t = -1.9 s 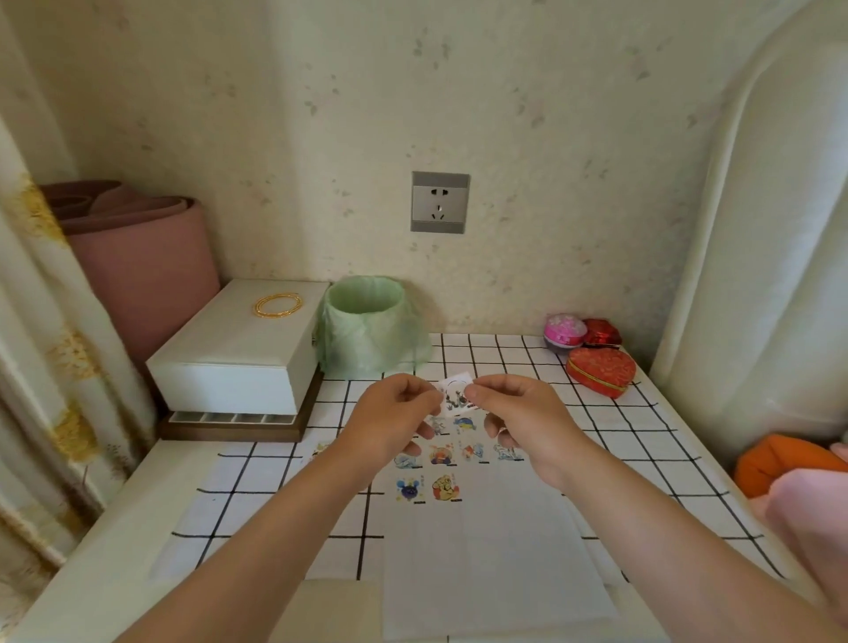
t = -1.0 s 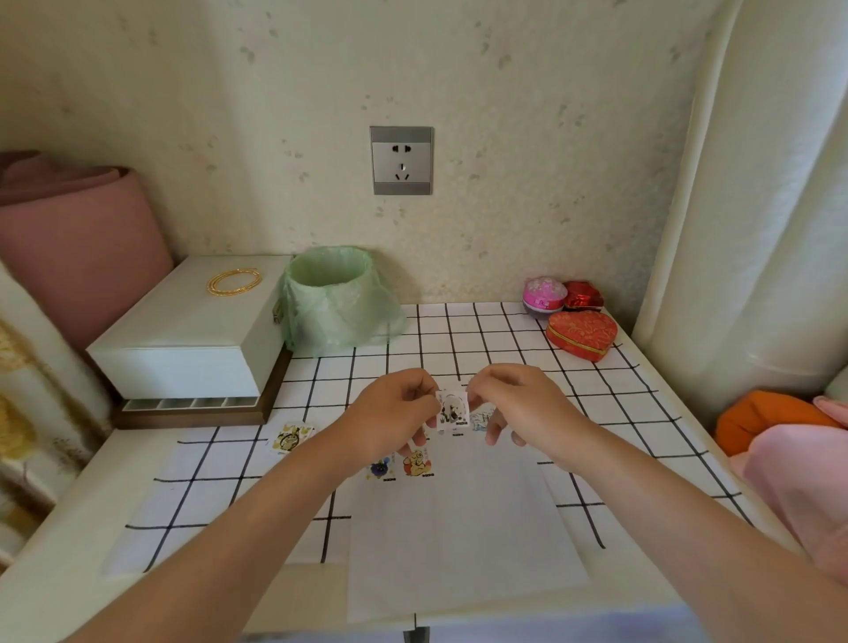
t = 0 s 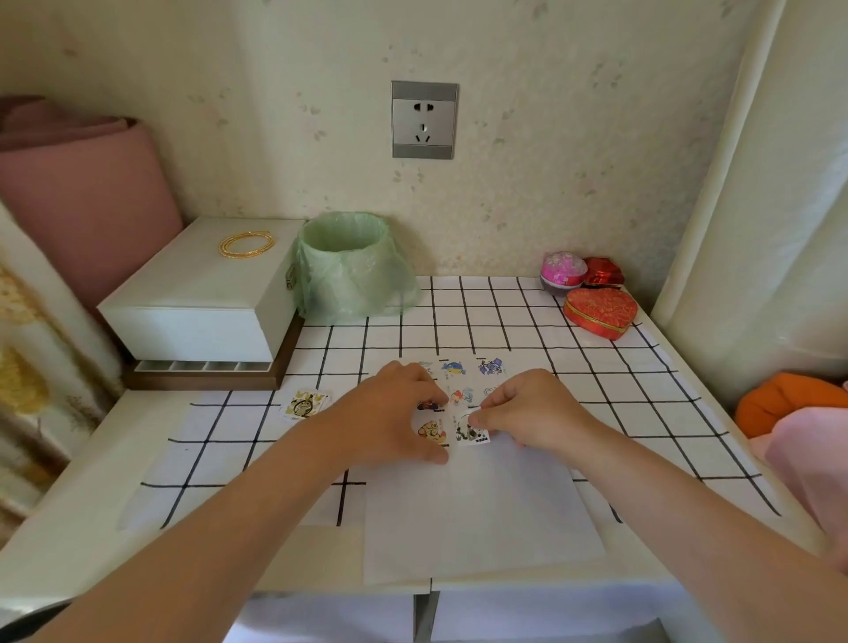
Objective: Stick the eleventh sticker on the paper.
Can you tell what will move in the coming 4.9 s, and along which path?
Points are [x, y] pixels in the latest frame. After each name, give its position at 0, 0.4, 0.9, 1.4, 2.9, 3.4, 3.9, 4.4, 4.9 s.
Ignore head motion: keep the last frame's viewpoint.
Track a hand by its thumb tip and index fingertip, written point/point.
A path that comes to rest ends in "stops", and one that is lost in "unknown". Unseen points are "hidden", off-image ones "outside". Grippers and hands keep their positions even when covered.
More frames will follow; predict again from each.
left hand: [452, 453]/[452, 394] [452, 453]/[453, 393] [450, 446]/[467, 428] [455, 465]/[453, 443] [464, 452]/[459, 429] [466, 436]/[466, 429] [459, 436]/[461, 414] [435, 445]/[429, 429] [411, 448]/[405, 432]
right hand: [468, 421]/[481, 420] [468, 423]/[481, 420] [469, 424]/[484, 420] [483, 438]/[489, 433] [489, 417]/[481, 420] [487, 406]/[483, 407] [488, 407]/[486, 415] [468, 437]/[448, 434] [463, 434]/[455, 434]

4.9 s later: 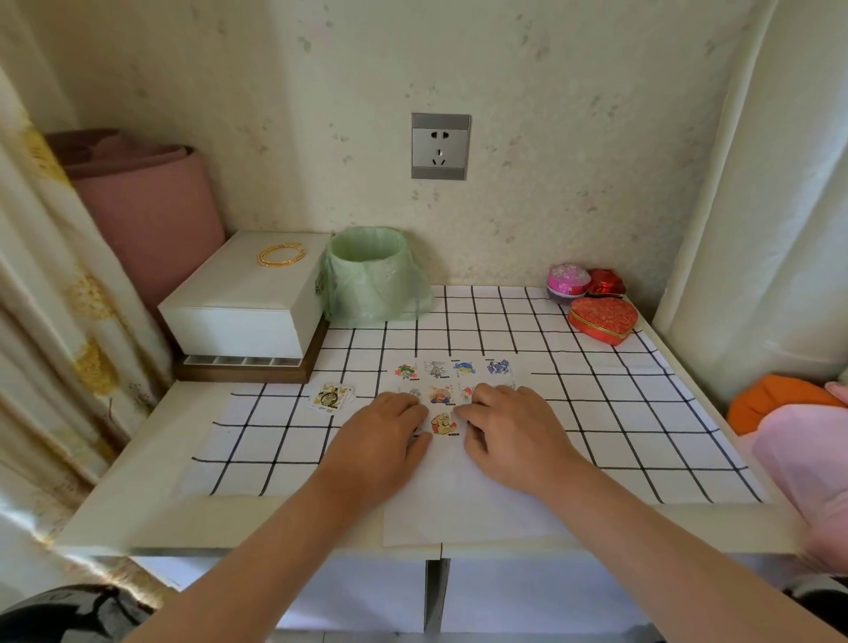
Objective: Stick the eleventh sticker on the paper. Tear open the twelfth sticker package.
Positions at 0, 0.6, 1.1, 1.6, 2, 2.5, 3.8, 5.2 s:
left hand: [424, 435]/[420, 423] [434, 425]/[421, 414] [456, 423]/[448, 375] [465, 446]/[465, 388] [426, 429]/[410, 380] [457, 401]/[457, 364] [438, 385]/[410, 351] [331, 406]/[326, 378]
right hand: [472, 424]/[464, 425] [477, 426]/[481, 433] [455, 445]/[476, 387] [479, 457]/[469, 395] [471, 451]/[485, 393] [457, 413]/[459, 371] [462, 387]/[505, 352] [324, 410]/[339, 387]

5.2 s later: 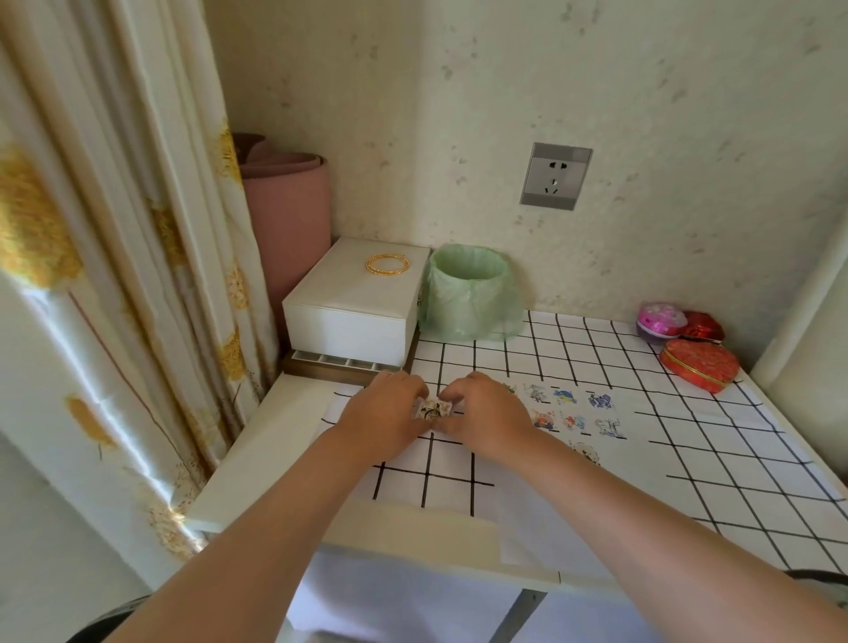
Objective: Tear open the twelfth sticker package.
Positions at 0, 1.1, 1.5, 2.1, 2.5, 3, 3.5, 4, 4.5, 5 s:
yellow cartoon sticker: [432, 410] [512, 377] [542, 375] [574, 383] [581, 389] [582, 389] [582, 380] [579, 368] [581, 361] [581, 362]
left hand: [434, 418]/[428, 389] [512, 362]/[512, 359] [551, 366]/[550, 365] [584, 378]/[585, 372] [590, 383]/[596, 380] [590, 390]/[596, 386] [592, 381]/[599, 380] [593, 366]/[588, 355] stops
right hand: [427, 421]/[439, 400] [526, 370]/[521, 372] [563, 366]/[556, 371] [594, 383]/[585, 384] [600, 385]/[591, 390] [601, 388]/[595, 399] [602, 379]/[594, 394] [601, 372]/[588, 380] [607, 360]/[594, 365] [606, 365]/[596, 373]

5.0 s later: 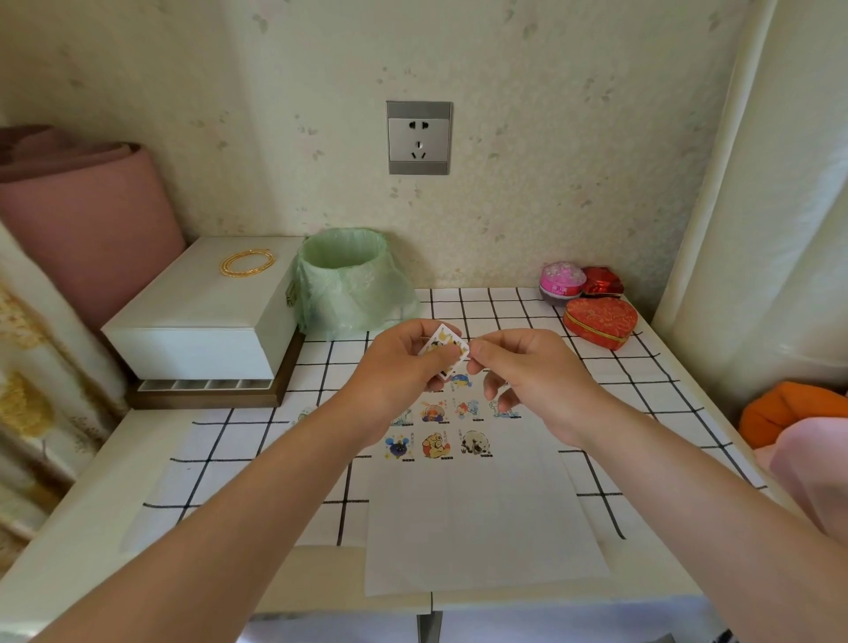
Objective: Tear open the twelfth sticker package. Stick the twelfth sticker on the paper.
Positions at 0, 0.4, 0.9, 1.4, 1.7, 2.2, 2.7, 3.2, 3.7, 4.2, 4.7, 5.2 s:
yellow cartoon sticker: [445, 349] [446, 351] [453, 353] [458, 355] [447, 346] [402, 344] [322, 308] [345, 303] [444, 336] [493, 369] [508, 378] [503, 386]
white sticker backing: hidden hidden hidden hidden [454, 337] [421, 341] [357, 244] hidden hidden hidden hidden hidden
left hand: [455, 347]/[462, 338] [457, 350]/[463, 340] [457, 343]/[444, 322] [453, 353]/[457, 358] [443, 351]/[445, 355] [385, 348]/[384, 358] [302, 321]/[305, 328] [320, 315]/[322, 323] [426, 348]/[424, 358] [473, 370]/[466, 386] [492, 375]/[503, 361] [492, 368]/[489, 369]
right hand: [473, 347]/[463, 359] [475, 348]/[462, 362] [476, 346]/[464, 362] [465, 344]/[456, 357] [457, 341]/[451, 350] [441, 337]/[432, 343] [365, 242]/[357, 248] [359, 261]/[353, 276] [461, 323]/[458, 337] [504, 353]/[503, 369] [522, 388]/[509, 398] [513, 352]/[498, 378]

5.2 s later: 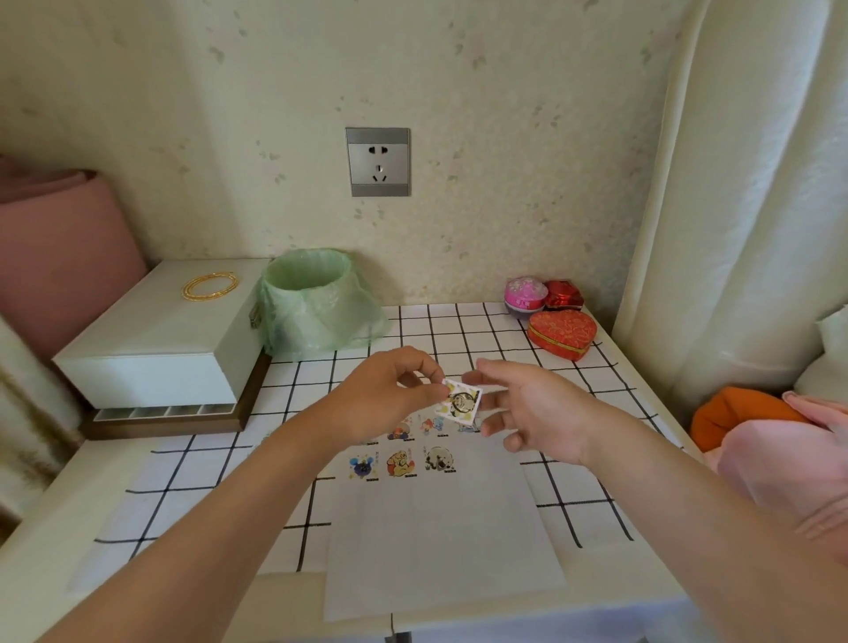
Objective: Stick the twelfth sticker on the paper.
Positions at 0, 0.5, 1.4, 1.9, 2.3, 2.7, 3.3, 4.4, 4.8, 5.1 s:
yellow cartoon sticker: [460, 402] [460, 420] [480, 443] [475, 453] stops
left hand: [450, 384]/[446, 386] [454, 411]/[450, 406] [438, 443]/[447, 414] [445, 473]/[447, 423] [445, 472]/[448, 423] [439, 468]/[472, 451] [466, 488]/[460, 461] [461, 472]/[456, 463] [477, 497]/[468, 437] [479, 501]/[469, 436]
right hand: [471, 368]/[458, 393] [458, 398]/[457, 403] [488, 429]/[493, 432] [472, 442]/[480, 444] [473, 442]/[481, 444] [475, 443]/[481, 444] [488, 461]/[479, 456] [497, 454]/[496, 455] [493, 466]/[493, 457] [491, 499]/[474, 433]

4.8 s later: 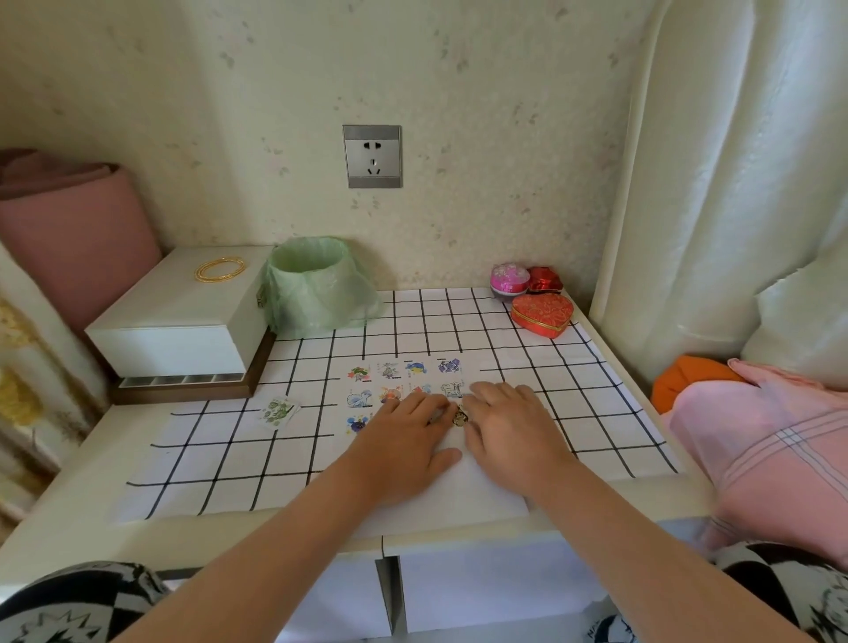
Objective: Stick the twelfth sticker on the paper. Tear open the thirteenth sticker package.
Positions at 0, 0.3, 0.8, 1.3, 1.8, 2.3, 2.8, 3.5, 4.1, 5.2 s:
green cartoon sticker: [278, 411] [278, 411] [278, 411] [278, 411] [278, 411] [278, 411] [272, 408] [305, 395] [358, 379] [360, 356]
white sheet of paper: [441, 473] [441, 473] [441, 473] [441, 473] [441, 473] [441, 473] [441, 473] [425, 449] [432, 418] [418, 404]
left hand: [457, 447]/[453, 401] [458, 449]/[452, 400] [453, 447]/[456, 406] [449, 446]/[451, 410] [420, 424]/[422, 405] [283, 407]/[290, 378] [281, 427]/[283, 390] [306, 377]/[315, 377] [359, 363]/[369, 364] [370, 342]/[372, 340]
right hand: [473, 423]/[474, 419] [468, 446]/[457, 397] [461, 450]/[458, 400] [459, 449]/[458, 399] [440, 419]/[437, 408] [317, 400]/[313, 386] [273, 420]/[284, 406] [354, 397]/[354, 371] [377, 388]/[387, 350] [377, 342]/[372, 352]

